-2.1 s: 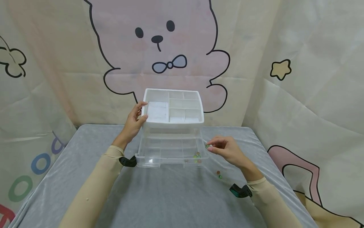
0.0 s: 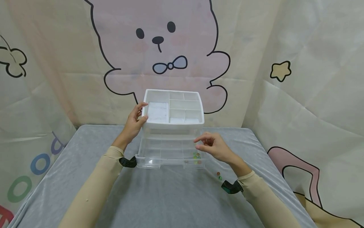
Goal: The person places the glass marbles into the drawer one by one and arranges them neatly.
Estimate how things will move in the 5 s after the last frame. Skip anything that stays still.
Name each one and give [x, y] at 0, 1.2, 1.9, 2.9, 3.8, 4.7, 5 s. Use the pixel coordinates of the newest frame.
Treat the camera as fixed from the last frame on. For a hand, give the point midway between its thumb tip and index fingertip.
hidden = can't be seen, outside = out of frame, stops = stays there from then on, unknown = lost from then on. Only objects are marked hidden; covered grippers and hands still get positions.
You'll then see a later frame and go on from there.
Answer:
right hand: [198, 146] [211, 144] [217, 149] [220, 165] [222, 170] [221, 173] [221, 174]

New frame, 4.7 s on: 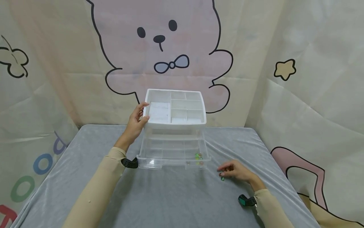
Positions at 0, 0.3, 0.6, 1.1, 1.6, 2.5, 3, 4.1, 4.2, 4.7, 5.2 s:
red glass marble: [221, 174] [221, 174] [221, 174] [220, 174] [221, 171] [221, 158] [218, 151] [210, 140] [209, 140] [203, 141] [198, 142]
right hand: [223, 174] [223, 175] [224, 176] [224, 176] [225, 171] [224, 159] [222, 154] [214, 143] [212, 143] [207, 144] [201, 144]

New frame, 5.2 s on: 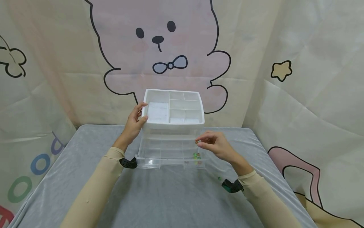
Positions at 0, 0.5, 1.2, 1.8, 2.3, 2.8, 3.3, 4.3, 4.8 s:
red glass marble: [197, 142] [194, 144] [192, 146] [191, 162] stops
right hand: [200, 144] [197, 146] [194, 148] [198, 147] [204, 144] [209, 146] [213, 147] [217, 155] [218, 161]

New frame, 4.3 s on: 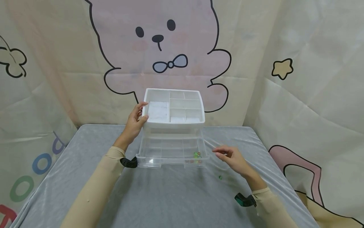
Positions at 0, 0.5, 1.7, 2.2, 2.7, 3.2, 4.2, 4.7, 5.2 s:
dark green glass marble: [220, 177] [220, 177] [220, 177] [220, 177] [220, 177] [219, 177] [219, 176] [220, 174] [219, 167]
right hand: [217, 154] [219, 160] [222, 173] [222, 177] [222, 179] [222, 179] [223, 178] [224, 175] [223, 169]

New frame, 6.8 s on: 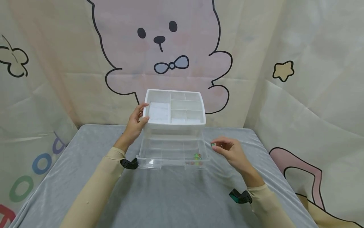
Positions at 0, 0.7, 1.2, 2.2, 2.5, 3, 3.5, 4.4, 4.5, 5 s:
dark green glass marble: [212, 145] [204, 144] [198, 143] [193, 146] [192, 147] [192, 148] [193, 158] stops
right hand: [215, 147] [207, 146] [201, 146] [195, 148] [194, 149] [194, 149] [194, 149] [200, 144] stops

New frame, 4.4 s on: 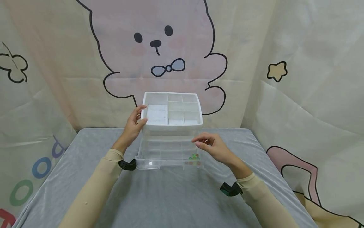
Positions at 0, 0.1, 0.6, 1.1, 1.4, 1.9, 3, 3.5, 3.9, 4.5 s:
right hand: [196, 144] [197, 144] [197, 145] [196, 149] [195, 152] [192, 159] [179, 177] [175, 178] [173, 177] [173, 169]

